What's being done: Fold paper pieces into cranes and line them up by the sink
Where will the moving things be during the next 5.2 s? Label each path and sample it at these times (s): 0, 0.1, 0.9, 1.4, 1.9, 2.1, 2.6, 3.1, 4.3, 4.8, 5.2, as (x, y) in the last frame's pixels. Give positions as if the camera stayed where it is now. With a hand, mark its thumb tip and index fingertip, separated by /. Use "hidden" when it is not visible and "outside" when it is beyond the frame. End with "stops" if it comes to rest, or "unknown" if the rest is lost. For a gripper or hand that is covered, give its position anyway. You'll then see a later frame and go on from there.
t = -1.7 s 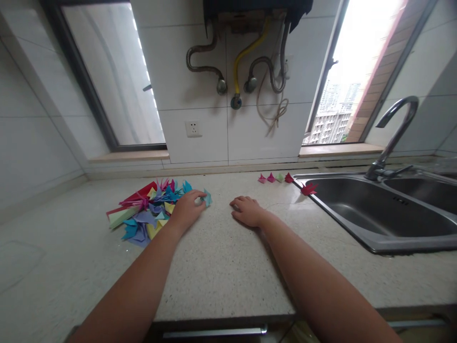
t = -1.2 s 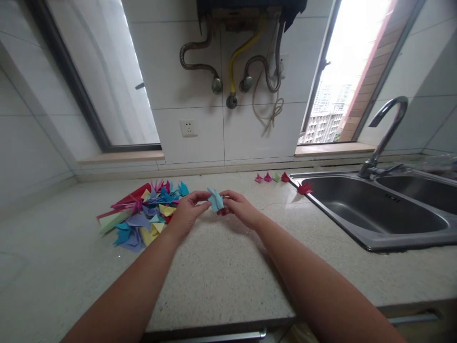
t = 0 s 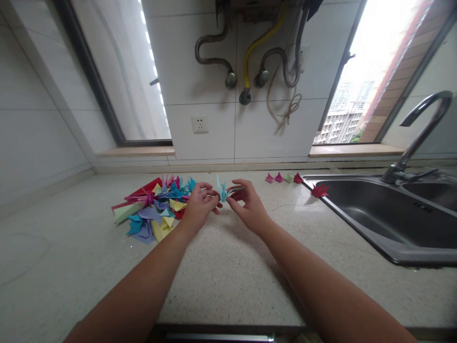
light blue paper crane: (223, 193) (223, 193) (223, 192) (221, 201) (220, 200) (219, 202) (221, 202) (221, 206) (227, 198) (229, 195) (231, 194)
left hand: (221, 196)/(212, 188) (222, 197)/(216, 195) (223, 197)/(224, 195) (220, 200)/(223, 201) (220, 200)/(225, 200) (220, 199)/(227, 200) (222, 199)/(229, 202) (228, 206)/(232, 203) (222, 197)/(225, 198) (228, 202)/(227, 202) (227, 202)/(226, 204)
right hand: (228, 201)/(233, 183) (227, 202)/(234, 183) (237, 195)/(239, 181) (230, 198)/(230, 196) (231, 195)/(229, 196) (230, 196)/(229, 196) (230, 194)/(229, 199) (226, 195)/(228, 195) (230, 196)/(238, 183) (234, 192)/(240, 183) (236, 190)/(242, 181)

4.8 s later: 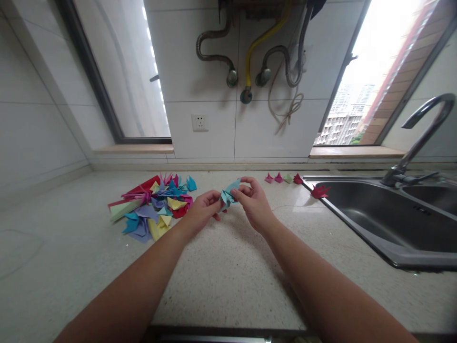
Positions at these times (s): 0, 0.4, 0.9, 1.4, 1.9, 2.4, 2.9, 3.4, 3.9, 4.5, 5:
left hand: (227, 201)/(226, 201) (226, 201)/(224, 203) (225, 201)/(221, 202) (222, 196)/(220, 200) (223, 199)/(216, 194) (223, 201)/(221, 194) (222, 202)/(221, 195) (223, 203)/(223, 195) (220, 196)/(215, 189) (217, 191)/(218, 195) (214, 189)/(215, 194)
right hand: (234, 191)/(240, 182) (236, 189)/(242, 180) (236, 187)/(242, 180) (231, 192)/(234, 185) (227, 200)/(231, 193) (228, 201)/(231, 201) (230, 201)/(234, 203) (229, 200)/(238, 204) (230, 198)/(232, 200) (235, 188)/(233, 193) (242, 183)/(236, 188)

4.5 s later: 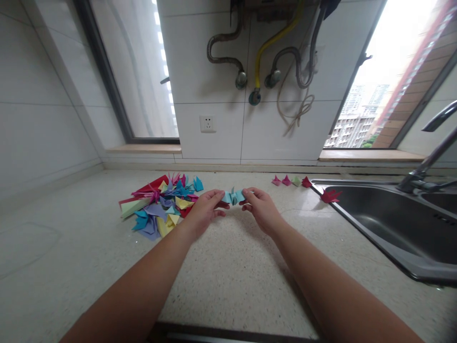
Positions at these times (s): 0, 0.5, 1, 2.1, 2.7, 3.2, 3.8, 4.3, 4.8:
light blue paper crane: (233, 197) (233, 196) (230, 210) (235, 195) (234, 194) (279, 178) (308, 186) (306, 192) (310, 193)
left hand: (225, 192)/(226, 197) (222, 190)/(223, 195) (228, 199)/(228, 206) (230, 197)/(227, 196) (231, 197)/(229, 198) (238, 214)/(236, 215) (241, 220)/(238, 222) stops
right hand: (244, 190)/(241, 195) (251, 185)/(244, 190) (241, 197)/(236, 197) (247, 187)/(245, 193) (240, 194)/(241, 196) (283, 181)/(284, 184) (313, 191)/(313, 193) (314, 194)/(316, 196) (317, 195)/(319, 197)

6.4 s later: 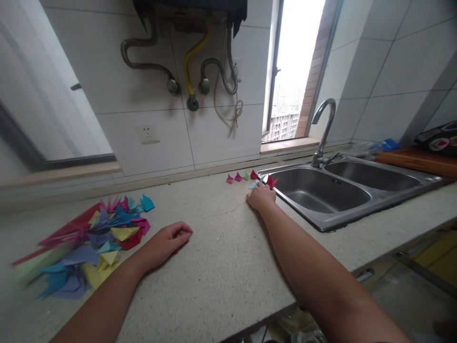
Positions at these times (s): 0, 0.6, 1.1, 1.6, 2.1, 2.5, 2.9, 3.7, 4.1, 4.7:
right hand: (249, 193)/(255, 190) (270, 179)/(270, 180) (271, 183)/(269, 181) (271, 182)/(268, 179) (272, 182)/(271, 178) (267, 185)/(265, 182) (269, 185)/(267, 182) (242, 197)/(241, 193) (247, 196)/(249, 189) (248, 194)/(251, 188)

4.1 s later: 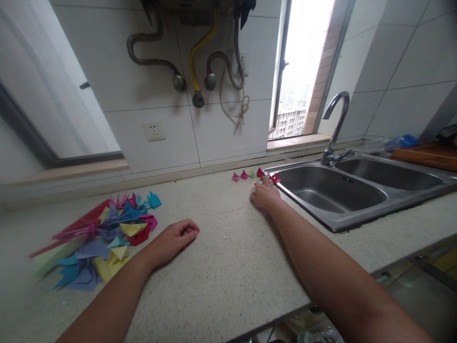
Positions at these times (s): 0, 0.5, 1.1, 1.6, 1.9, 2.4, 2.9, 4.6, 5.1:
right hand: (254, 194)/(256, 187) (255, 192)/(258, 186) (253, 190)/(254, 180) (253, 191)/(255, 183) (252, 193)/(253, 182) (252, 193)/(252, 184) (253, 192)/(255, 182) (275, 176)/(272, 174) (269, 180)/(266, 179)

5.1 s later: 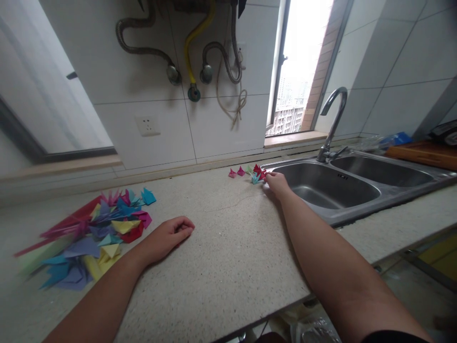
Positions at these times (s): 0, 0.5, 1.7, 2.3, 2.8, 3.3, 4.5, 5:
right hand: (265, 176)/(262, 176) (266, 175)/(265, 174) (261, 175)/(264, 171) (273, 176)/(270, 170) stops

